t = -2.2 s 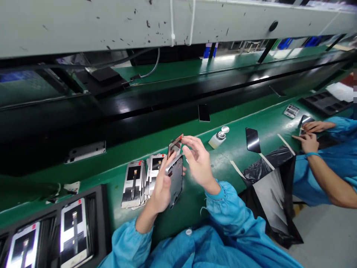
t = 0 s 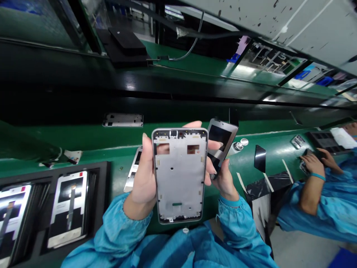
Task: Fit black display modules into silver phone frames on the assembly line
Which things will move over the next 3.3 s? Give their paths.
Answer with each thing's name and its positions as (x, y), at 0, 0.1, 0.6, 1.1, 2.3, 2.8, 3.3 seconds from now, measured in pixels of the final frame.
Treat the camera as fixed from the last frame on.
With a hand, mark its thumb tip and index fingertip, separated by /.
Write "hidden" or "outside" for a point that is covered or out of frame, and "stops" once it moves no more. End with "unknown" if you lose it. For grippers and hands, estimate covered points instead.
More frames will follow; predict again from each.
silver phone frame: (180, 176) (172, 162) (155, 142) (158, 138) (156, 139) (174, 148) (176, 153)
black display module: (220, 145) (223, 147) (268, 146) (226, 140) (208, 141) (190, 135) (182, 140)
left hand: (146, 121)/(199, 120) (134, 118)/(181, 109) (108, 113)/(148, 94) (115, 109)/(145, 91) (117, 104)/(149, 87) (160, 146)/(168, 115) (180, 158)/(176, 122)
right hand: (225, 162)/(197, 152) (226, 164)/(204, 152) (259, 182)/(238, 149) (211, 193)/(212, 151) (205, 202)/(204, 151) (186, 182)/(191, 137) (178, 189)/(186, 144)

